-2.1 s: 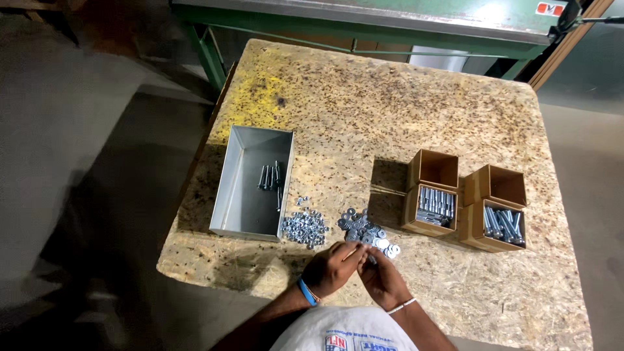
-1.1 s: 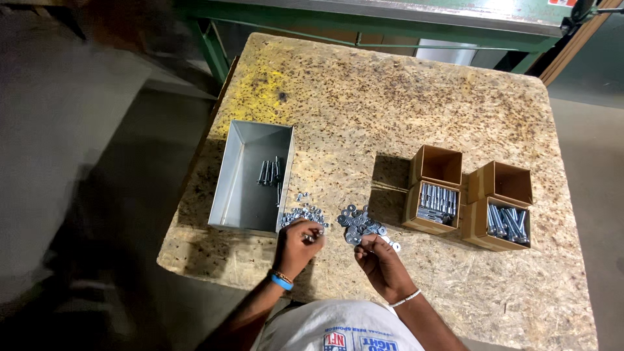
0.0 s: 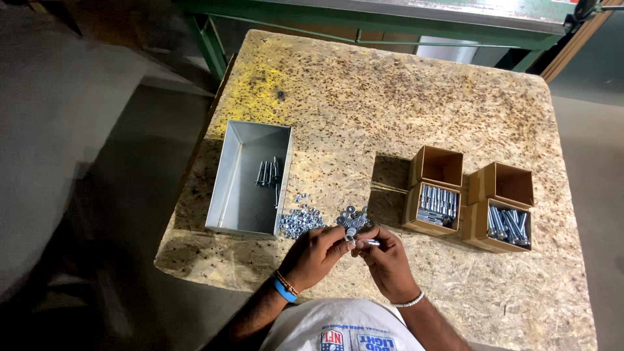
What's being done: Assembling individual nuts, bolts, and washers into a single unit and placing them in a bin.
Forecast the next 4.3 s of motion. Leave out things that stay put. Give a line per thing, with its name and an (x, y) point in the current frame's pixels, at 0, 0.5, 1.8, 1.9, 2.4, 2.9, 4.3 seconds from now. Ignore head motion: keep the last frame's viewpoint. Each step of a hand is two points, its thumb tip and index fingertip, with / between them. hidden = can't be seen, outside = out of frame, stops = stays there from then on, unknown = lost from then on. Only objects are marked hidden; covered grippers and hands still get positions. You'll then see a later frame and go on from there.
steel bolt with sleeve and washer: (369, 242) (365, 248) (358, 250) (358, 251) (369, 246) (365, 244) (253, 184)
small steel hex nut: (349, 239) (344, 246) (341, 250) (341, 250) hidden hidden hidden
left hand: (353, 243)/(337, 249) (346, 246)/(336, 256) (337, 249)/(331, 270) (337, 249)/(331, 270) (338, 252)/(338, 247) (336, 244)/(335, 249) (251, 193)/(247, 191)
right hand: (361, 246)/(361, 241) (354, 250)/(358, 250) (352, 255)/(356, 259) (353, 257)/(356, 259) (356, 250)/(360, 248) (352, 248)/(356, 247) (393, 224)/(396, 219)

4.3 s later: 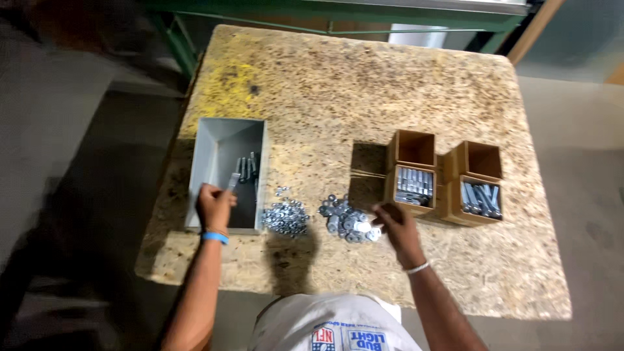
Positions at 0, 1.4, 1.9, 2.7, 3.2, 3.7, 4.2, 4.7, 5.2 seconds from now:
steel bolt with sleeve and washer: (233, 182) (234, 168) stops
long steel bolt: hidden hidden (474, 220) (382, 229) (359, 249) (386, 252) (367, 243) (359, 238) (356, 238)
steel anchor sleeve: hidden hidden hidden (347, 228) (352, 248) hidden hidden hidden hidden
left hand: (232, 192)/(228, 190) (407, 201)/(408, 191) (424, 200)/(418, 195) (336, 228)/(334, 224) (360, 251)/(354, 239) (334, 229)/(327, 225) (351, 232)/(351, 230) (313, 239)/(311, 234) (297, 235)/(292, 237)
right hand: (375, 210)/(377, 205) (492, 204)/(488, 205) (476, 228)/(466, 216) (373, 231)/(374, 225) (362, 250)/(356, 245) (385, 250)/(379, 247) (366, 242)/(361, 239) (357, 232)/(354, 232) (355, 235)/(353, 234)

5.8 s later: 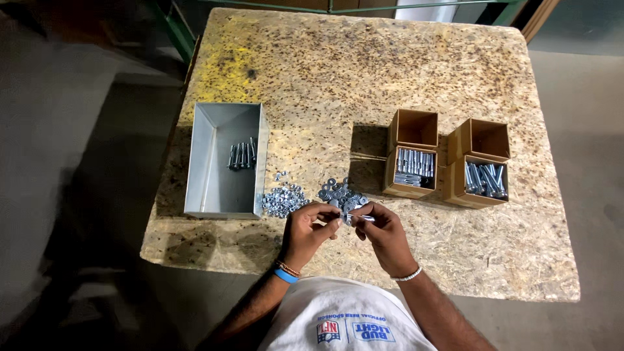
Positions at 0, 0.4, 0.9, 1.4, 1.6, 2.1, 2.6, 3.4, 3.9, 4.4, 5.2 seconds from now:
long steel bolt: (362, 218) (365, 207) (369, 202) (366, 198) (361, 197) (342, 198) (230, 145) hidden hidden hidden hidden
small steel hex nut: (339, 218) (346, 207) (350, 197) (349, 193) (344, 193) hidden hidden hidden hidden hidden hidden
long steel bolt: hidden hidden hidden hidden hidden hidden hidden hidden hidden (482, 197) (443, 198)
left hand: (343, 221)/(340, 211) (348, 209)/(346, 198) (350, 200)/(350, 186) (339, 196)/(348, 190) (341, 190)/(337, 201) (327, 203)/(324, 201) (229, 154)/(226, 158) (264, 162)/(264, 173) (323, 180)/(319, 184) (397, 174)/(397, 158) (396, 176)/(395, 164)
right hand: (352, 221)/(352, 215) (357, 210)/(358, 206) (357, 200)/(358, 199) (354, 199)/(354, 197) (350, 197)/(351, 197) (336, 200)/(338, 193) (420, 173)/(422, 170) (465, 184)/(471, 183) (479, 189)/(488, 190) (496, 209)/(484, 204) (448, 197)/(436, 190)

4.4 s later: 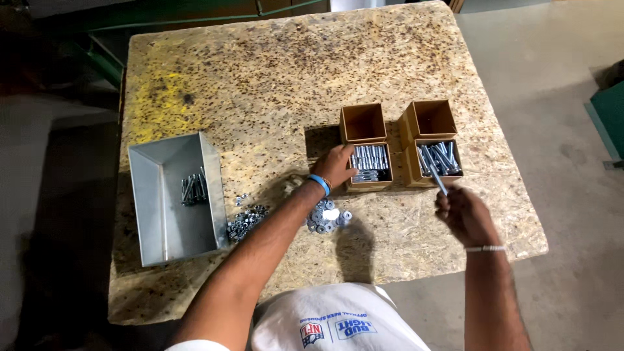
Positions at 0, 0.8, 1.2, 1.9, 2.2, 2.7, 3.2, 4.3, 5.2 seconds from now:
long steel bolt: (438, 180) (400, 191) (397, 194) (348, 217) (339, 226) (331, 237) (362, 233) (343, 228) (333, 224)
steel anchor sleeve: hidden hidden hidden (308, 213) (311, 232) (326, 237) hidden hidden hidden
flat steel washer: hidden hidden hidden hidden hidden hidden hidden (309, 218) (325, 219)
left hand: (356, 172)/(352, 157) (357, 174)/(353, 162) (352, 163)/(351, 162) (317, 210)/(319, 203) (325, 232)/(322, 224) (333, 244)/(331, 228) (314, 226)/(304, 219) (311, 221)/(308, 223) (278, 229)/(277, 229)
right hand: (453, 190)/(441, 186) (405, 190)/(393, 185) (407, 199)/(396, 190) (354, 218)/(351, 214) (336, 227)/(337, 226) (336, 238)/(331, 238) (360, 232)/(357, 231) (337, 229)/(335, 228) (329, 220)/(328, 221)

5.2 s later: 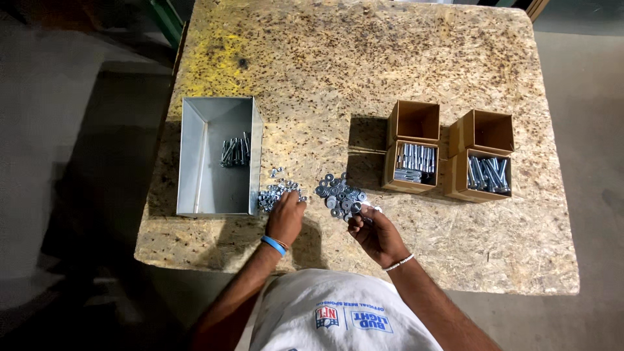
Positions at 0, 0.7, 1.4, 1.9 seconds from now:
small steel hex nut: hidden hidden (326, 211) (343, 216)
left hand: (304, 208)/(303, 208) (299, 210)/(296, 207) (323, 217)/(323, 209) (345, 221)/(343, 211)
right hand: (360, 210)/(358, 211) (363, 216)/(361, 217) (356, 220)/(355, 220) (348, 221)/(350, 218)

